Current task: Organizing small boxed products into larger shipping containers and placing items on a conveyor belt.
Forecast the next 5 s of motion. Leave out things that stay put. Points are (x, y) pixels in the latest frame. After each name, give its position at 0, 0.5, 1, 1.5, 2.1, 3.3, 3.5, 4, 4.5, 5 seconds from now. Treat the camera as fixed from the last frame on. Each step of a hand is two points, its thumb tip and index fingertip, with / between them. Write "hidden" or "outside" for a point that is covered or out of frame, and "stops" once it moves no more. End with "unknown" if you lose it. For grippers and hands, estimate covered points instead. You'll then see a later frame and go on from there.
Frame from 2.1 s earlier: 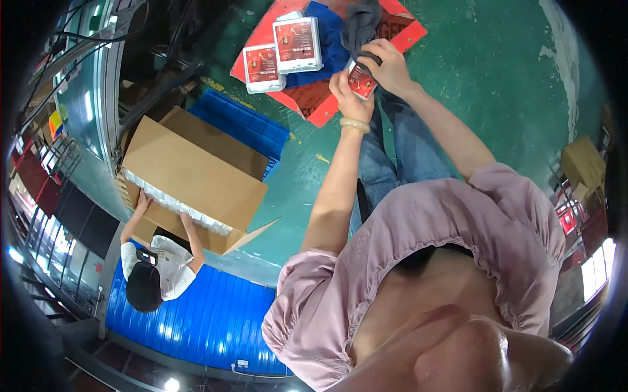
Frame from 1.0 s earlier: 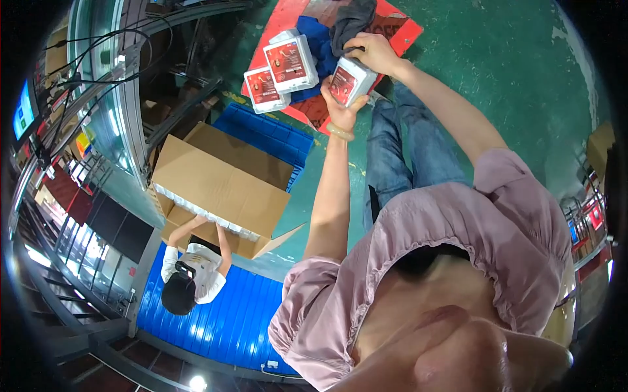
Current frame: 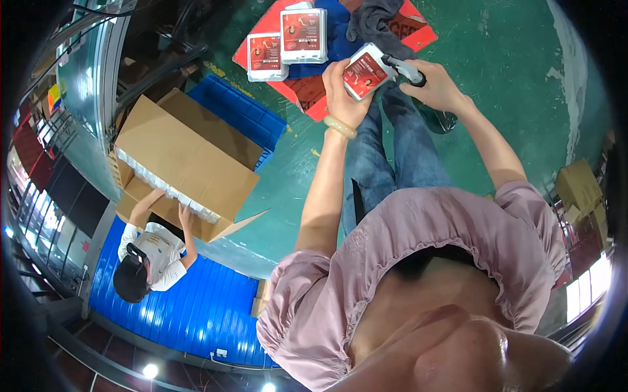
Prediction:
small plastic box with red label: (367, 72) (367, 69) (367, 72) (368, 71) (367, 70) hidden hidden (91, 6) (92, 35) (164, 213)
gray cloth: (377, 24) (377, 24) (375, 23) (383, 23) (372, 12) hidden hidden (411, 33) stops
dark green spray bottle: (428, 98) hidden hidden hidden hidden hidden hidden outside stops
left hand: (373, 92)/(347, 64) (370, 84)/(349, 60) (369, 89)/(348, 62) (370, 86)/(350, 59) (370, 86)/(348, 61) (107, 88)/(105, 85) (99, 118)/(97, 117) (102, 26)/(75, 36) (109, 31)/(80, 30) (172, 197)/(162, 212)
right hand: (405, 86)/(401, 71) outside (385, 61)/(385, 51) (379, 54)/(379, 47) (358, 34)/(362, 22) unknown

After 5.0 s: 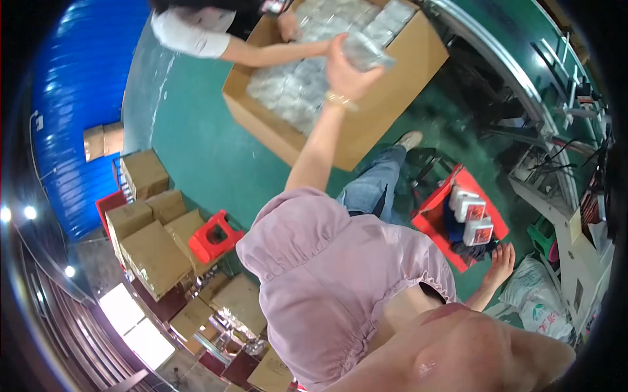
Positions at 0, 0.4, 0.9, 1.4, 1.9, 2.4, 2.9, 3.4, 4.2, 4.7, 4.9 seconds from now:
small plastic box with red label: (365, 52) (318, 94) hidden hidden hidden hidden hidden hidden hidden hidden hidden
small plastic box with red label: (471, 210) (471, 210) (471, 210) (471, 210) (474, 201) (497, 202) (519, 242) (517, 298) (494, 287) (475, 297) (468, 294)
dark green spray bottle: (494, 257) (494, 257) (494, 257) (494, 257) (494, 257) (509, 230) (510, 261) (521, 311) (500, 312) (482, 321) (486, 314)
left hand: (381, 69)/(348, 37) (335, 104)/(305, 86) (384, 55)/(352, 37) (438, 211)/(450, 189) (463, 209)/(464, 180) (488, 204)/(483, 178) (501, 253)/(512, 228) (517, 291)/(517, 276) (484, 286)/(491, 270) (466, 296)/(473, 282) (457, 292)/(465, 279)
right hand: (508, 249)/(509, 243) (470, 239)/(472, 233) (425, 261)/(426, 257) (413, 259)/(415, 256) (486, 251)/(492, 258) (507, 222)/(510, 225) (517, 238)/(511, 231) (524, 286)/(523, 277) (491, 296)/(494, 290) (473, 306)/(477, 302) (480, 296)/(485, 292)

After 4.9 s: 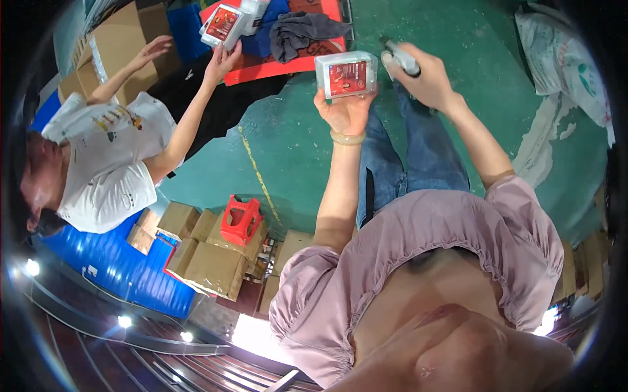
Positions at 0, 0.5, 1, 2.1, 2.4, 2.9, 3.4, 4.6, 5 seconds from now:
small plastic box with red label: (346, 75) (283, 69) (286, 34) (307, 25) (300, 21) (287, 15) (278, 13) outside outside
gray cloth: (302, 33) (302, 33) (305, 13) (300, 16) (308, 10) (297, 8) outside outside outside
dark green spray bottle: (412, 78) hidden hidden (174, 29) stops
left hand: (318, 89)/(337, 63) (275, 83)/(292, 58) (276, 49)/(297, 28) (287, 43)/(306, 25) unknown
right hand: (391, 62)/(393, 46) outside (294, 18)/(297, 12) (324, 12)/(326, 7) outside outside outside outside outside

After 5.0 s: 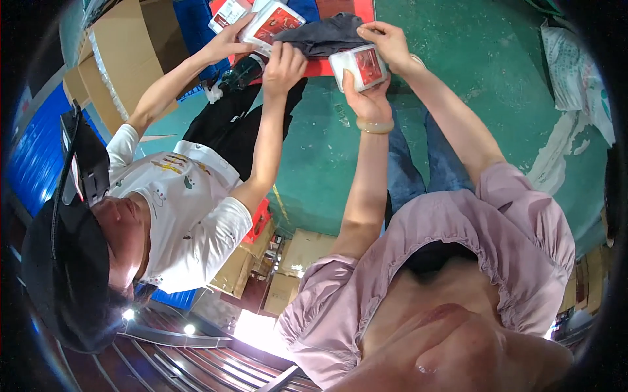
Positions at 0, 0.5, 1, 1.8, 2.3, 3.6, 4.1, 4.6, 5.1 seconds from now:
small plastic box with red label: (359, 68) (348, 74) (357, 78) (358, 75) (355, 76) (296, 165) (325, 136) (332, 124) (335, 150)
gray cloth: (326, 35) (329, 43) (327, 47) (329, 47) (338, 41) (291, 123) stops
dark green spray bottle: (238, 75) (238, 75) (238, 75) (238, 75) (238, 75) hidden (383, 155) (388, 152) (272, 122)
left hand: (335, 73)/(342, 58) (323, 84)/(340, 61) (331, 84)/(350, 60) (330, 83)/(352, 61) (332, 86)/(349, 64) (281, 179)/(292, 148) (301, 154)/(316, 121) (307, 138)/(328, 107) (315, 159)/(329, 138)
right hand: (362, 30)/(363, 28) (372, 55)/(367, 41) (366, 53)/(363, 47) (372, 44)/(366, 45) (364, 45)/(360, 45) (231, 80)/(225, 66) (369, 136)/(357, 117) (375, 130)/(366, 113) (273, 103)/(267, 77)

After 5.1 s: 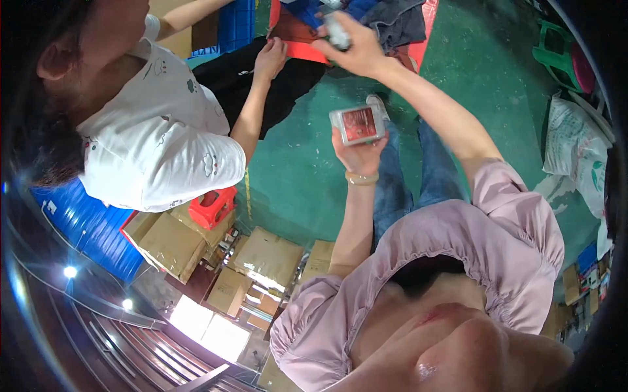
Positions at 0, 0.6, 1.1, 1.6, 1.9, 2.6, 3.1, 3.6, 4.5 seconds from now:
small plastic box with red label: (358, 124) (327, 98) (366, 87) (375, 81) (382, 85) (425, 84) (490, 100) (525, 101) (537, 112)
small plastic box with red label: hidden hidden hidden hidden hidden outside outside (525, 3) outside
gray cloth: (397, 22) (376, 32) (404, 36) (399, 41) (405, 40) (402, 20) stops
dark green spray bottle: (339, 35) (360, 36) stops
left hand: (333, 127)/(354, 110) (302, 106)/(322, 87) (337, 86)/(362, 70) (349, 84)/(373, 68) (355, 86)/(378, 71) (383, 73)/(417, 62) outside (496, 63)/outside (237, 321)/outside
right hand: (321, 42)/(327, 13) (365, 42)/(365, 21) (384, 67)/(382, 58) (390, 55)/(386, 53) (393, 53)/(390, 52) (440, 109)/(445, 59) (486, 123)/(511, 98) (515, 125)/(546, 102) (524, 149)/(562, 109)

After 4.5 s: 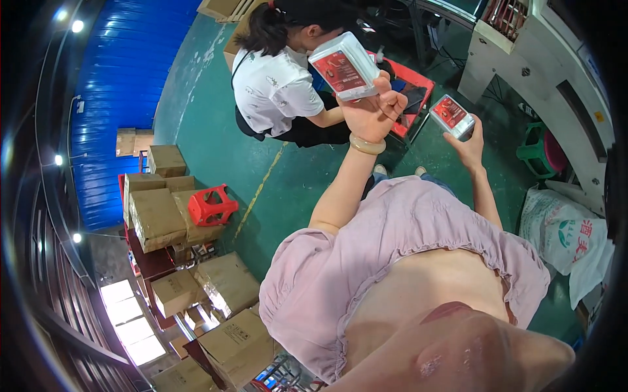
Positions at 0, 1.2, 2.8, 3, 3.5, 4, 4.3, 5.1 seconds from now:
small plastic box with red label: (452, 116) (474, 80) (475, 35) (477, 35) (467, 33) (489, 61) (451, 88) (243, 185)
small plastic box with red label: (344, 67) (460, 3) outside outside outside (417, 26) (385, 95) (231, 183)
left hand: (338, 84)/(380, 71) (469, 22)/(442, 5) outside outside outside (393, 23)/(406, 32) (380, 87)/(354, 92) (245, 199)/(216, 185)
right hand: (448, 135)/(469, 114) (474, 96)/(489, 78) (477, 40)/(484, 30) (478, 40)/(486, 28) (473, 39)/(473, 23) (498, 58)/(487, 44) (463, 90)/(447, 63) (254, 187)/(234, 170)

